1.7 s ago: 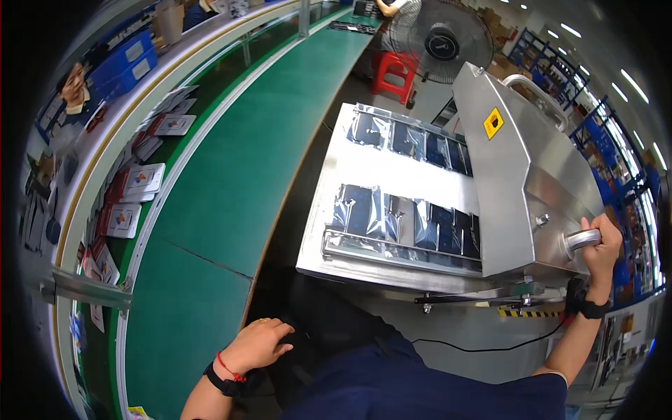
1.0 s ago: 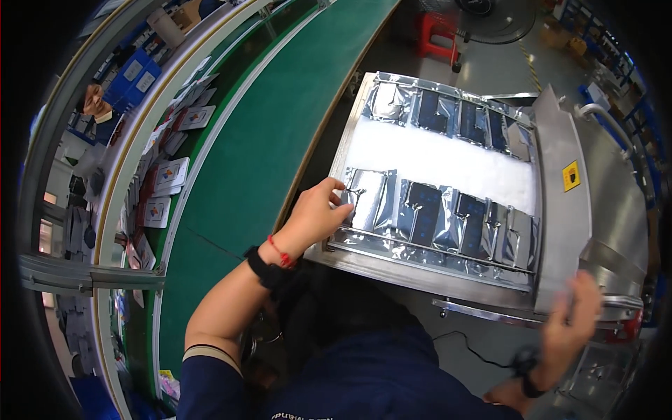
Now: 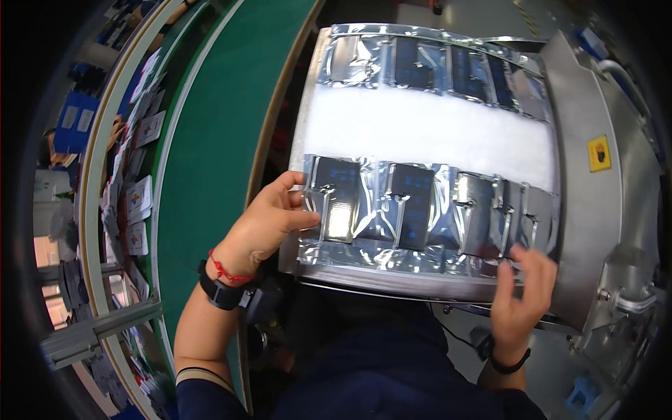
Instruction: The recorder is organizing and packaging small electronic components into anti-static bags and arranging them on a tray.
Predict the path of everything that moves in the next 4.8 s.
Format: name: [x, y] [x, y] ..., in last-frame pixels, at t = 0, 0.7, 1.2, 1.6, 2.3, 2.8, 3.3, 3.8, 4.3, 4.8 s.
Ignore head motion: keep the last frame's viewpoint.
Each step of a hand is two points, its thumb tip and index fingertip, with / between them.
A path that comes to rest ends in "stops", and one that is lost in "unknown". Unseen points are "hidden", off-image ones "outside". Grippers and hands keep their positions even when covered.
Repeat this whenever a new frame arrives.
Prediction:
bunch of silver anti-static bags: [425, 213] [464, 208] [457, 205] [458, 195] [449, 192] [451, 196] [458, 197] [400, 223] [266, 276] [220, 314]
metal wire clamp bar: [443, 42] [443, 42] [443, 42] [443, 42] [443, 42] [443, 42] [443, 42] [443, 42] [437, 45] [432, 26]
left hand: [321, 216]/[319, 183] [418, 209]/[408, 192] [415, 221]/[405, 192] [429, 206]/[423, 176] [427, 206]/[421, 159] [432, 211]/[443, 181] [406, 204]/[415, 185] [386, 206]/[407, 197] [246, 265]/[260, 242] [205, 311]/[211, 295]
right hand: [508, 267]/[519, 252] [503, 244]/[532, 217] [501, 224]/[521, 198] [485, 213]/[524, 183] [473, 202]/[510, 174] [474, 199]/[490, 172] [525, 191]/[530, 172] [397, 223]/[416, 164] [477, 46]/[473, 50] [472, 35]/[471, 33]

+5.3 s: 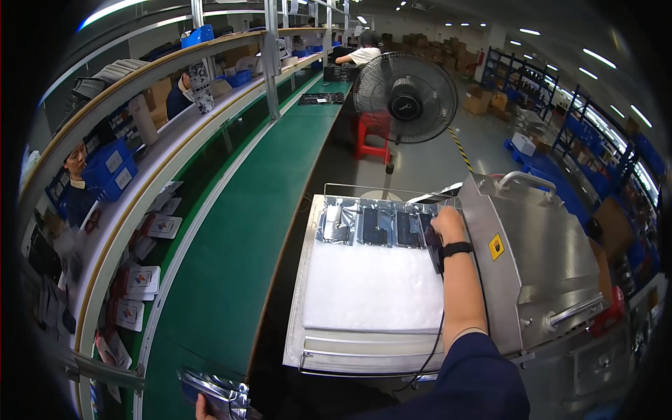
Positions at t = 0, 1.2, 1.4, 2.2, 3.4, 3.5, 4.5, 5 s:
bunch of silver anti-static bags: [215, 394] [223, 391] [224, 389] [225, 391] [231, 392] [230, 392] [255, 396] outside
bunch of silver anti-static bags: [391, 226] [383, 225] [381, 223] [379, 214] [340, 208] [338, 208] [287, 261] outside
left hand: [199, 398]/[208, 386] [208, 389]/[208, 377] [208, 389]/[207, 376] [209, 389]/[208, 376] [219, 387]/[216, 375] [219, 387]/[216, 375] [244, 391]/[246, 376] [309, 416]/[321, 396]
right hand: [430, 218]/[436, 215] [415, 227]/[437, 211] [419, 216]/[432, 206] [386, 206]/[394, 198] [352, 197]/[354, 197] [351, 197]/[354, 198] [313, 250]/[297, 230] outside

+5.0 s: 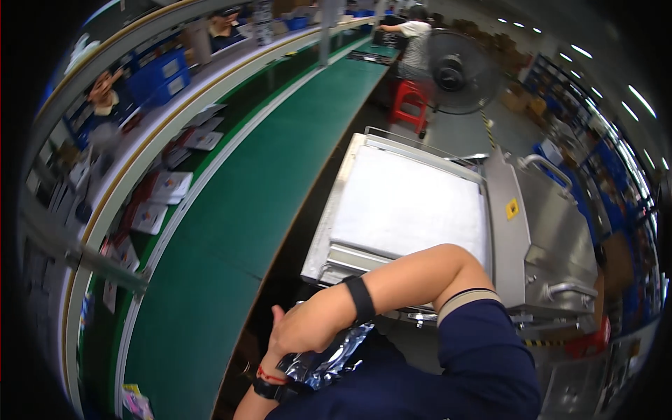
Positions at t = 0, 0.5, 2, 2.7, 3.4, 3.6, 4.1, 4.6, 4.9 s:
bunch of silver anti-static bags: [320, 362] [310, 371] [202, 315] stops
bunch of silver anti-static bags: [320, 346] [312, 361] [202, 311] stops
white foam pad: [412, 205] [412, 205] [413, 211] [407, 217] [406, 218] [404, 216] [404, 219] [407, 201] [406, 204]
left hand: [317, 331]/[331, 314] [289, 353]/[305, 328] [182, 311]/[194, 302] stops
right hand: [314, 350]/[292, 347] [301, 349]/[299, 345] [446, 267]/[437, 249] [414, 166]/[408, 166] [410, 169]/[408, 164] [402, 164]/[403, 160] [397, 163]/[398, 159] [413, 274]/[392, 243] [417, 271]/[403, 252]

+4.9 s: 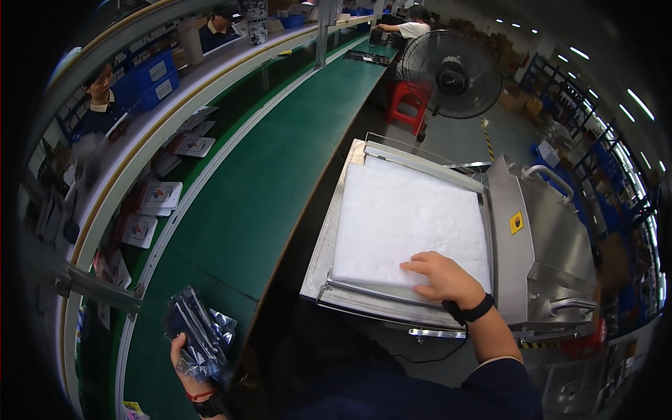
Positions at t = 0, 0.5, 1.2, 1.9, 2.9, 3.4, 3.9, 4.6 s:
bunch of silver anti-static bags: [201, 334] [200, 333] [201, 332] [203, 331] [218, 351] [176, 395] [92, 379] hidden
bunch of silver anti-static bags: [201, 330] [200, 329] [201, 327] [203, 327] [214, 348] [173, 393] [92, 379] hidden
white foam pad: [413, 223] [418, 219] [417, 220] [421, 221] [357, 228] stops
left hand: [179, 334]/[191, 322] [179, 332]/[193, 322] [179, 332]/[192, 321] [178, 332]/[194, 324] [201, 356]/[205, 341] [159, 387]/[162, 376] [77, 386]/[72, 381] [80, 362]/[78, 358]
right hand: [420, 287]/[406, 268] [422, 272]/[426, 275] [409, 273]/[412, 271] [425, 281]/[407, 242] [201, 326]/[203, 315] [170, 365]/[169, 329] [249, 347]/[234, 327] [244, 342]/[235, 322]

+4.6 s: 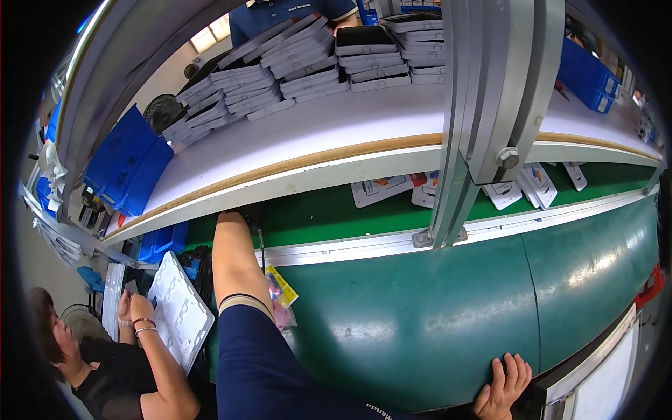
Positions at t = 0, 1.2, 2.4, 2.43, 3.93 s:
clear bag of pink items: [280, 308] [280, 308] [285, 304] [287, 303] [426, 304]
yellow sticker sheet: [281, 290] [281, 290] [271, 304] [274, 303] [376, 310]
left hand: [245, 163]/[247, 159] [227, 300]/[216, 283] [309, 311]/[273, 262] [311, 310]/[275, 261] [407, 297]/[383, 260]
right hand: [491, 386]/[500, 362] [479, 377]/[489, 356] [441, 393]/[441, 388] [441, 393]/[441, 387] [465, 375]/[473, 355]

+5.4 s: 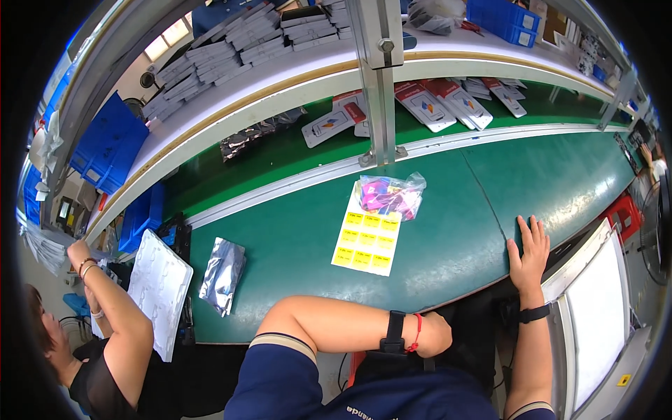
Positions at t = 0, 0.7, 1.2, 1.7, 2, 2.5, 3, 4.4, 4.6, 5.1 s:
left hand: [425, 348]/[430, 345] [431, 343]/[436, 340] [430, 343]/[437, 339] [434, 344]/[440, 340] [423, 346]/[433, 332] [420, 344]/[431, 333] [418, 343]/[429, 328] [427, 351]/[439, 338] stops

